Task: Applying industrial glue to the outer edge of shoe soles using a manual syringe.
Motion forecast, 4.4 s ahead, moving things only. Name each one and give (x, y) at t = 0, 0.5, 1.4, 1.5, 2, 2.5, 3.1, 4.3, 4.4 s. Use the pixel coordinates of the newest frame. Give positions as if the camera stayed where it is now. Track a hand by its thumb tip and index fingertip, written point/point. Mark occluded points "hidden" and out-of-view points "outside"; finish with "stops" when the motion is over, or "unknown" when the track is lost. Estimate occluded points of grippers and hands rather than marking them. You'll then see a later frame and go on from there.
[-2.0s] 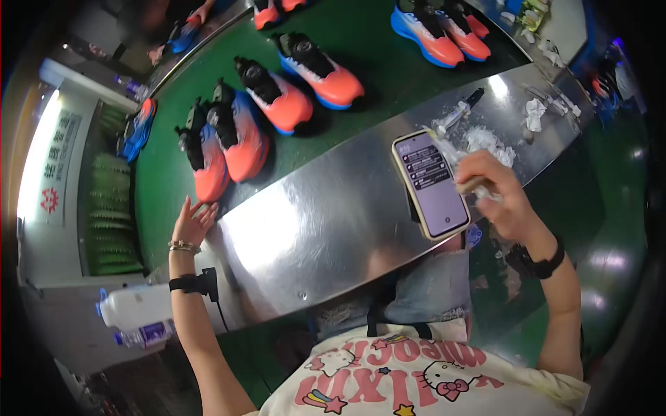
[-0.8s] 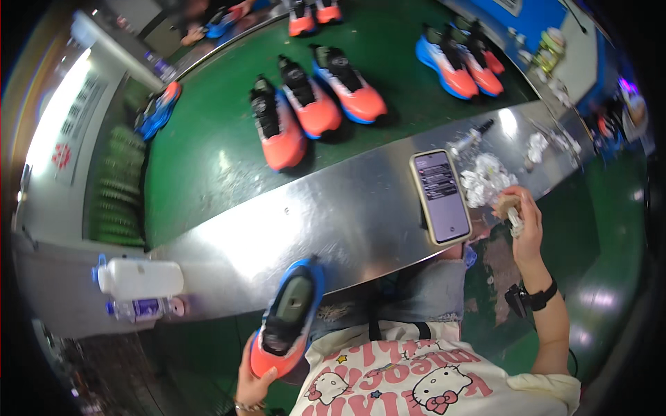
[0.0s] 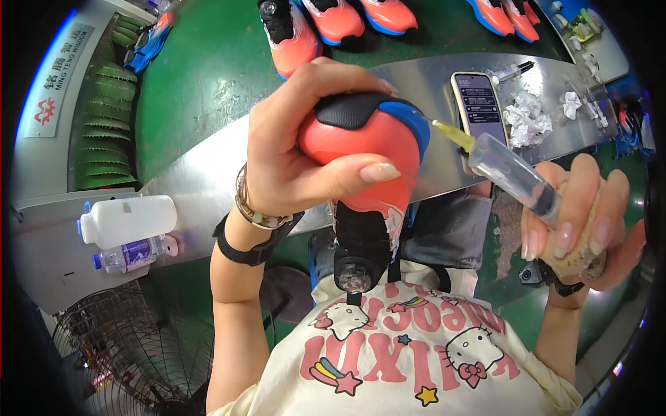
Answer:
glue syringe with tan wiping pad: (536, 192) (520, 166) (421, 183) (423, 188) (438, 212) (433, 191) (420, 187) (489, 234) (493, 232)
coral and blue sneaker: (364, 177) (369, 155) (307, 160) (305, 161) (297, 172) (303, 160) (309, 192) (357, 180) (359, 179)
left hand: (392, 171)/(371, 84) (395, 184)/(368, 61) (223, 84)/(241, 59) (222, 83)/(239, 58) (214, 86)/(230, 75) (221, 114)/(237, 118) (246, 238)/(262, 236) (407, 234)/(423, 206) (414, 228)/(429, 200)
right hand: (644, 230)/(596, 230) (611, 194)/(586, 205) (488, 160)/(440, 196) (489, 164)/(443, 201) (493, 195)/(453, 228) (470, 176)/(435, 194) (465, 182)/(427, 163) (557, 210)/(508, 234) (563, 211)/(514, 233)

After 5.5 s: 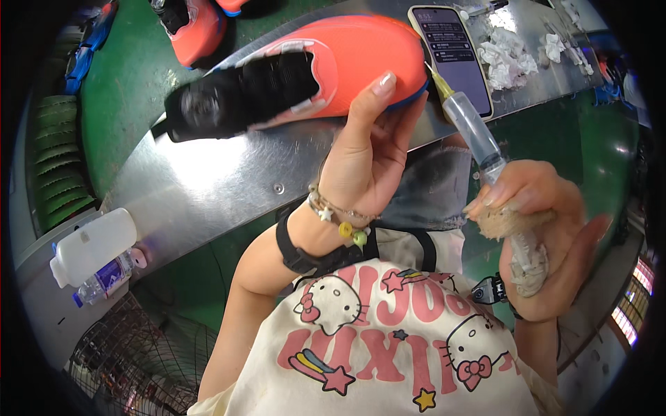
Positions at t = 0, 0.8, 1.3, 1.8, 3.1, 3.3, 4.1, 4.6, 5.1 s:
glue syringe with tan wiping pad: (499, 182) (547, 119) (530, 100) (549, 97) (547, 108) (573, 117) (572, 106) (530, 94) (442, 99)
coral and blue sneaker: (307, 78) (150, 48) (79, 117) (90, 119) (91, 131) stops
coral and blue sneaker: (194, 29) (194, 29) (194, 29) (194, 29) (255, 178) (291, 136) (346, 101) (311, 85) (271, 86)
left hand: (384, 84)/(389, 70) (160, 80)/(210, 60) (73, 140)/(87, 133) (106, 114)/(95, 130) (150, 205)/(148, 183) (168, 117)/(175, 47) (420, 63)/outside outside (164, 2)/outside
right hand: (611, 220)/(520, 204) (590, 146)/(556, 114) (549, 106)/(534, 82) (575, 120)/(557, 85) (572, 110)/(552, 91) (617, 145)/(585, 102) unknown

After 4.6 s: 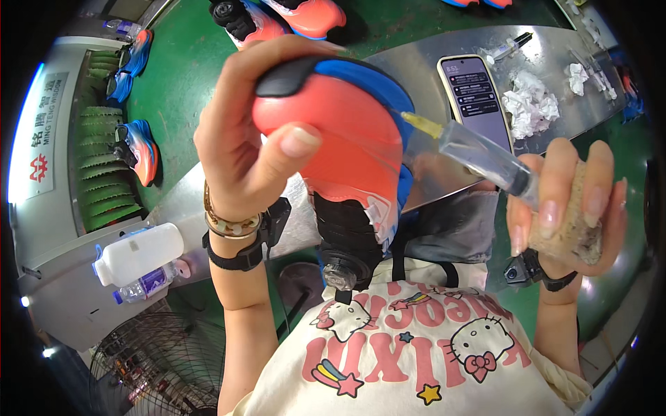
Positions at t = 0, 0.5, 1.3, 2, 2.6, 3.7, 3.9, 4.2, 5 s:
glue syringe with tan wiping pad: (520, 185) (448, 180) (455, 211) (439, 179) (440, 179) (530, 238) (536, 236) (538, 229) (531, 225)
coral and blue sneaker: (341, 161) (312, 152) (303, 155) (302, 154) (336, 183) (435, 176) (445, 174) (451, 161) (502, 162)
left hand: (324, 148)/(303, 43) (207, 94)/(225, 52) (193, 85)/(218, 83) (210, 166)/(223, 162) (292, 256)/(302, 241) (445, 209)/(452, 174) (456, 194)/(462, 164) (464, 173)/(468, 145) (470, 124)/(475, 128)
right hand: (622, 186)/(591, 215) (538, 164)/(495, 188) (510, 192)/(474, 216) (480, 162)/(440, 169) (482, 157)/(441, 160) (588, 241)/(554, 240) (591, 246)/(558, 241) (593, 252)/(556, 232) (583, 265)/(546, 246)

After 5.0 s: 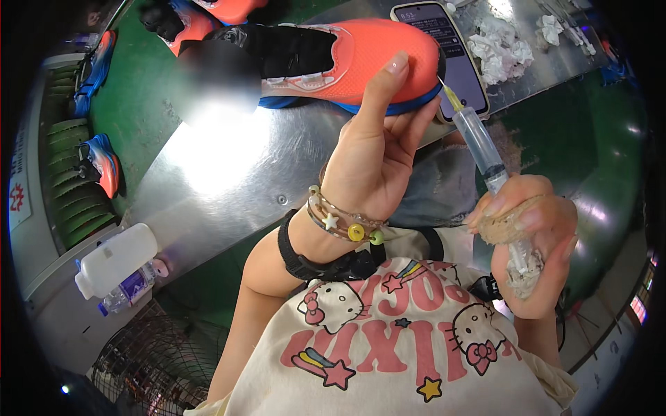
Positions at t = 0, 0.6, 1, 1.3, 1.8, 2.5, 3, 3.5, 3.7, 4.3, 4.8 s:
glue syringe with tan wiping pad: (499, 189) (560, 138) (541, 89) (540, 99) (549, 103) (543, 104) (585, 209) (587, 161) (583, 150) (531, 126) (457, 137)
coral and blue sneaker: (317, 64) (272, 67) (115, 102) (111, 119) stops
coral and blue sneaker: (182, 24) (182, 24) (182, 24) (182, 24) (173, 22) (279, 215) (477, 381) (413, 115) (392, 79) outside outside
left hand: (396, 63)/(414, 71) (323, 101)/(342, 96) (113, 119)/(124, 114) (122, 137)/(131, 138) (176, 41)/(191, 45) (245, 272)/(239, 254) (373, 159)/(311, 30) (438, 132)/outside (436, 121)/outside (353, 86)/outside (262, 28)/outside
right hand: (580, 247)/(524, 219) (607, 191)/(584, 132) (558, 92)/(543, 71) (558, 105)/(542, 84) (574, 116)/(556, 91) (567, 109)/(546, 88) unknown

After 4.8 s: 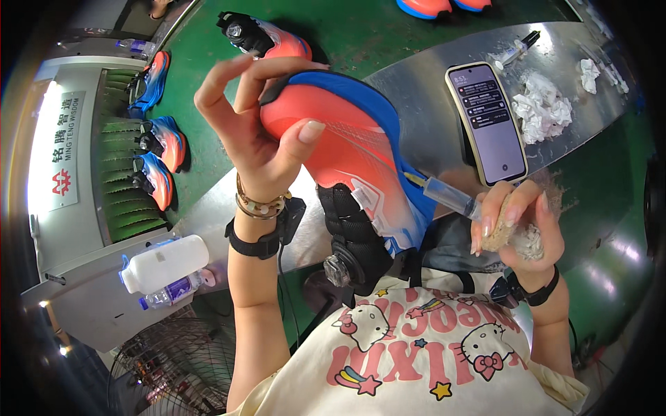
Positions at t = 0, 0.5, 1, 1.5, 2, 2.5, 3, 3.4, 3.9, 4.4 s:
glue syringe with tan wiping pad: (482, 215) (478, 231) (480, 221) (470, 205) (467, 220) (487, 259) (547, 276) (560, 269) (559, 264) (560, 259)
coral and blue sneaker: (349, 172) (340, 169) (336, 167) (340, 178) (371, 203) (394, 213) (438, 195) (454, 179) (470, 151) (484, 143)
left hand: (326, 122)/(235, 52) (270, 89)/(224, 51) (253, 107)/(239, 91) (262, 207)/(259, 196) (339, 273)/(341, 244) (385, 281)/(399, 246) (468, 238)/(477, 202) (497, 204)/(502, 175) (508, 164)/(513, 152) (509, 145)/(514, 143)
right hand: (551, 195)/(514, 220) (533, 208)/(495, 231) (532, 205)/(494, 220) (514, 189)/(472, 193) (512, 197)/(469, 202) (535, 236)/(490, 248) (601, 277)/(563, 282) (605, 289)/(572, 273) (603, 301)/(565, 275) (598, 302)/(562, 276)

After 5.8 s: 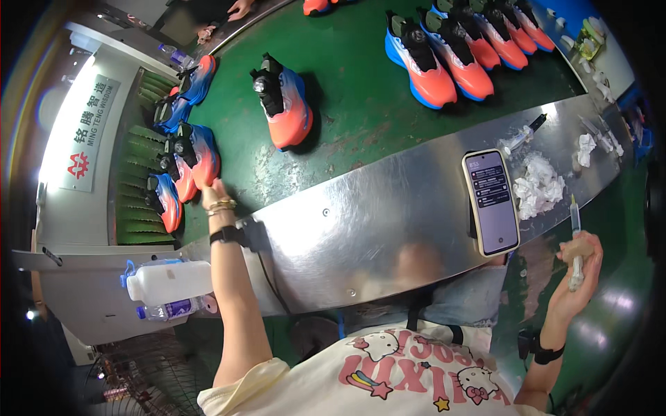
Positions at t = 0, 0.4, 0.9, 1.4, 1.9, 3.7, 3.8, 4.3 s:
glue syringe with tan wiping pad: (576, 248) (575, 234) (573, 238) (559, 226) (565, 297) (468, 284) (466, 288) (471, 290)
coral and blue sneaker: (282, 104) (282, 104) (278, 101) (330, 288) (394, 291) (367, 228) (361, 225) (353, 216)
left hand: (198, 180)/(213, 177) (268, 152)/(278, 151) (272, 125)/(282, 122) (291, 327)/(296, 318) (398, 288)/(377, 224) (330, 165)/(328, 125) (314, 155)/(319, 123) (298, 130)/(305, 121)
right hand: (598, 258)/(586, 231) (598, 245)/(585, 222) (594, 246)/(582, 225) (577, 229)/(564, 213) (613, 316)/(588, 298) (521, 273)/(481, 290) (515, 275)/(477, 293) (511, 278)/(476, 291)

